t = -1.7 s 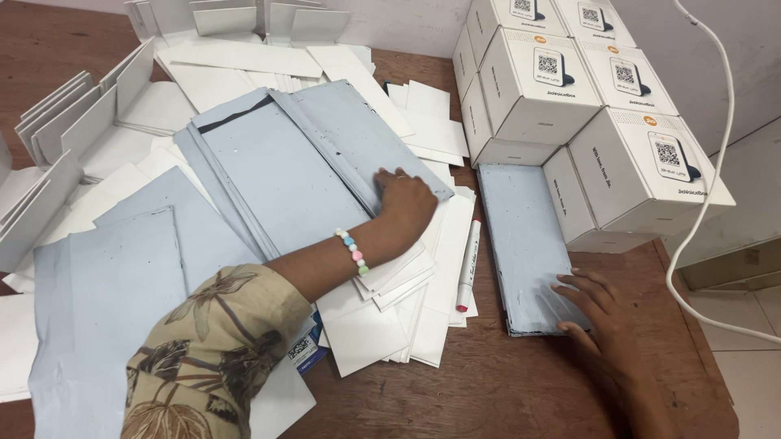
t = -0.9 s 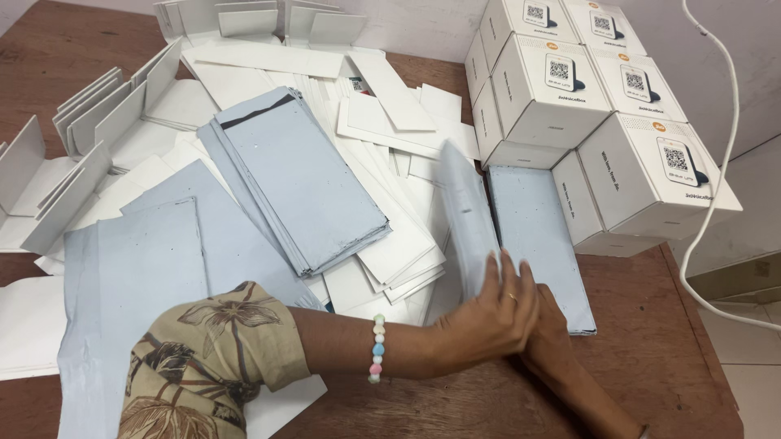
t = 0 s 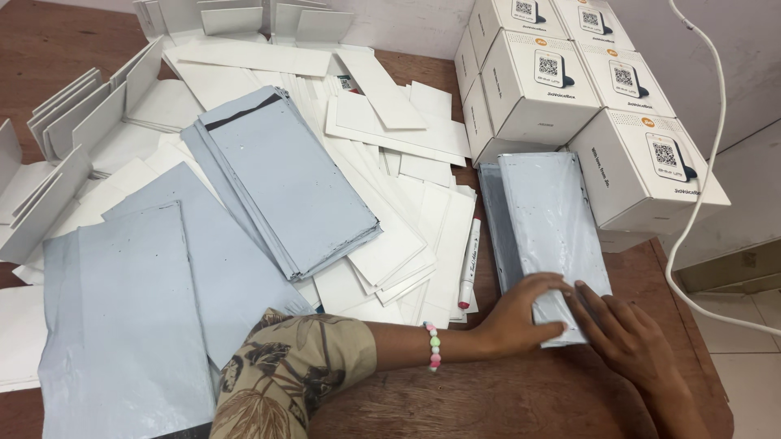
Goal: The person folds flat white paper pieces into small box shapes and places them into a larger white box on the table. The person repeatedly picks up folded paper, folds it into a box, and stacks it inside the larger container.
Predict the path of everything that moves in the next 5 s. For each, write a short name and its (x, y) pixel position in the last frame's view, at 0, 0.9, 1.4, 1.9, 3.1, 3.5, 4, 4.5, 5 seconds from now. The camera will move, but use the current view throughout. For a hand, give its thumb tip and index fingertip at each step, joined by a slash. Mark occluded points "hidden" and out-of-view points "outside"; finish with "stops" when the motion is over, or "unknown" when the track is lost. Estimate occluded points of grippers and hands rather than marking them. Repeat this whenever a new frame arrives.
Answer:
light blue plastic mailer: (553, 244) (528, 240) (521, 239) (527, 245) (533, 241) stops
light blue mailer with black strip: (290, 180) (290, 180) (290, 180) (290, 180) (290, 180) (290, 180) (312, 189) (478, 264) (595, 229)
left hand: (565, 330)/(572, 288) (521, 267)/(505, 217) (547, 353)/(530, 273) (480, 353)/(473, 280) (529, 302)/(524, 238) (409, 272)/(408, 207) (372, 257)/(388, 226) (529, 385)/(542, 344) (539, 334)/(529, 277)
right hand: (590, 317)/(572, 293) (549, 303)/(535, 279) (543, 324)/(532, 287) (545, 327)/(534, 283) (510, 326)/(520, 298) (500, 329)/(503, 292) (513, 332)/(511, 291) (521, 310)/(523, 281) (625, 294)/(649, 252)

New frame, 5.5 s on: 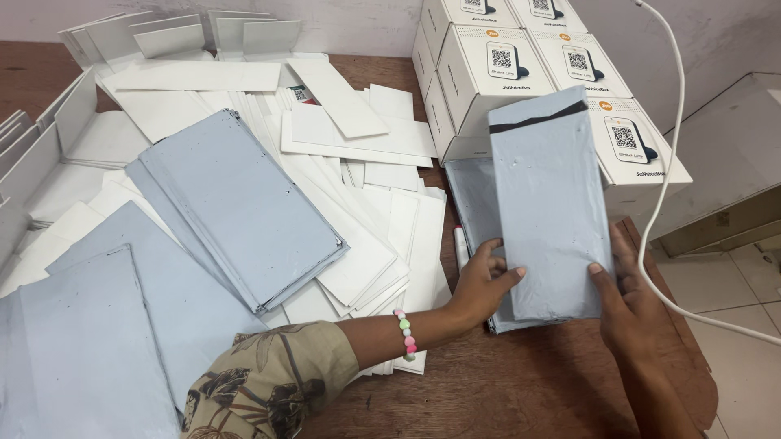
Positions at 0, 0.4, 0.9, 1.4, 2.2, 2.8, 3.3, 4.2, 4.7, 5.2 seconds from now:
light blue mailer with black strip: (549, 207) (524, 238) (520, 238) (498, 247) (484, 251) (457, 264) stops
light blue plastic mailer: (244, 207) (244, 207) (244, 207) (244, 207) (244, 207) (259, 206) (313, 229) (408, 197) (501, 211) (519, 248)
left hand: (525, 270)/(502, 240) (519, 286)/(496, 254) (492, 296)/(456, 245) (494, 301)/(458, 241) (510, 305)/(486, 236) (365, 268)/(319, 204) (335, 266)/(290, 211) (399, 235)/(396, 209) (511, 226)/(501, 216) (523, 268)/(517, 254)
right hand: (593, 268)/(613, 229) (565, 304)/(576, 245) (556, 305)/(570, 254) (538, 303)/(543, 264) (501, 328)/(497, 286) (495, 341)/(498, 293) (484, 332)/(464, 299) (480, 281)/(481, 238) (499, 337)/(520, 261) (563, 317)/(571, 290)

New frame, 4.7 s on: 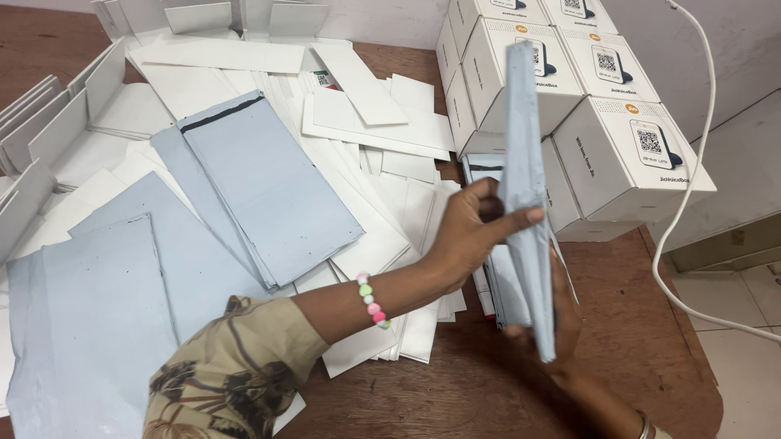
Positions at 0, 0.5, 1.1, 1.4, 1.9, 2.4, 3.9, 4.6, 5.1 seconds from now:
light blue plastic mailer: (528, 201) (539, 244) (550, 243) (537, 238) (520, 234) stops
light blue mailer with black strip: (271, 185) (271, 185) (271, 185) (271, 185) (271, 185) (271, 185) (277, 180) (376, 240) (405, 240)
left hand: (538, 217)/(526, 208) (543, 263)/(535, 250) (523, 260)/(507, 223) (512, 246)/(492, 211) (499, 240)/(481, 203) (498, 241)/(480, 203) (316, 257)/(317, 215) (435, 351)/(441, 333) (420, 268)/(444, 254)
right hand: (516, 328)/(542, 254) (578, 316)/(587, 290) (543, 315)/(524, 292) (534, 306)/(511, 283) (521, 319)/(507, 274) (506, 317)/(507, 272) (496, 310)/(497, 267) (442, 305)/(429, 282) (463, 305)/(471, 275)

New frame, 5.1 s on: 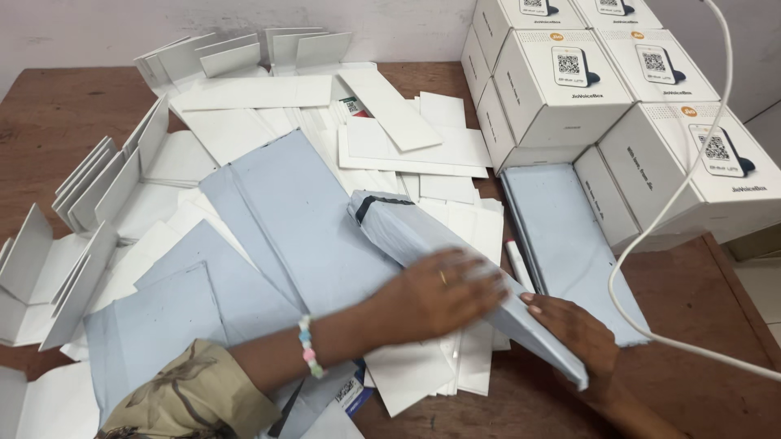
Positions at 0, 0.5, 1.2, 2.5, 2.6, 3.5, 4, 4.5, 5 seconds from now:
light blue mailer with black strip: (464, 278) (582, 373) (600, 275) (582, 258) (583, 260) (594, 337) stops
light blue plastic mailer: (305, 219) (305, 219) (305, 219) (305, 219) (305, 219) (351, 253) (437, 248) (445, 246) (480, 267)
left hand: (482, 306)/(507, 291) (521, 298)/(512, 302) (544, 255)/(533, 238) (566, 253)/(530, 209) (573, 264)/(539, 219) (402, 321)/(408, 277) (403, 279)/(347, 223) (406, 248)/(445, 250) (488, 288)/(485, 290)
right hand: (528, 338)/(535, 308) outside/(605, 367) (609, 336)/(583, 301) (542, 339)/(562, 280) (542, 340)/(562, 279) (473, 331)/(455, 294) (486, 334)/(484, 293) (472, 338)/(474, 291) (468, 375)/(491, 306)

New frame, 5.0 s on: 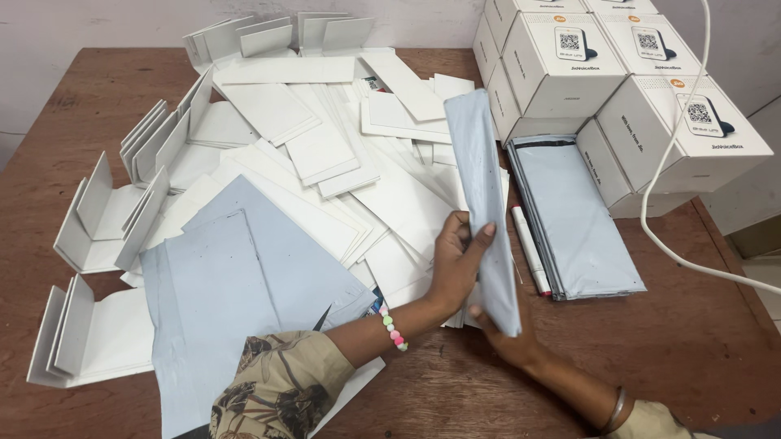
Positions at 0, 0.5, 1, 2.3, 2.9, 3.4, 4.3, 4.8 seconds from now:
light blue plastic mailer: (483, 210) (557, 203) (584, 208) (572, 211) (575, 213) (559, 218) stops
light blue mailer with black strip: (290, 256) (290, 256) (290, 256) (290, 256) (290, 256) (290, 256) (272, 269) (387, 222)
left hand: (490, 228)/(487, 234) (547, 257)/(548, 226) (535, 250)/(529, 216) (553, 243)/(540, 206) (536, 268)/(518, 209) (374, 197)/(335, 147) (327, 378)/(284, 286) (358, 286)/(292, 217)
right hand: (470, 307)/(492, 255) (524, 316)/(556, 251) (621, 271)/(582, 251) (614, 290)/(574, 243) (555, 290)/(566, 247) (473, 293)/(469, 260) (349, 334)/(315, 312) (486, 246)/(473, 232)

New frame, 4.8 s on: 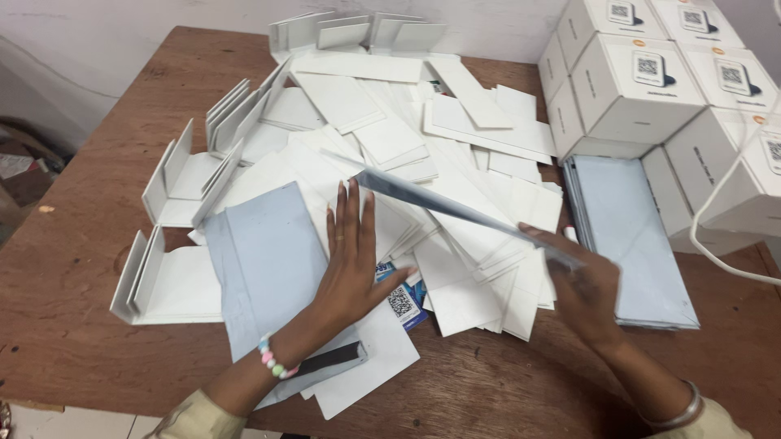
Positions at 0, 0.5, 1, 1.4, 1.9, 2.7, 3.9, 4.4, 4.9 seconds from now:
light blue mailer with black strip: (458, 213) (565, 230) (631, 246) (619, 237) (623, 239) stops
light blue mailer with black strip: (275, 283) (275, 283) (275, 283) (275, 283) (275, 283) (286, 278) (439, 274) (488, 243) (490, 186)
left hand: (415, 271)/(369, 196) (488, 206)/(477, 194) (606, 246)/(580, 222) (615, 279)/(592, 229) (611, 288)/(599, 233) (349, 359)/(303, 290) (341, 247)/(374, 250) (373, 179)/(396, 172) (383, 160)/(401, 146)
right hand: (546, 253)/(535, 237) (619, 310)/(633, 274) (637, 308)/(621, 274) (634, 315)/(630, 269) (599, 319)/(623, 268) (511, 345)/(503, 301) (523, 302)/(540, 271) (575, 265)/(579, 257) (567, 222)/(567, 209)

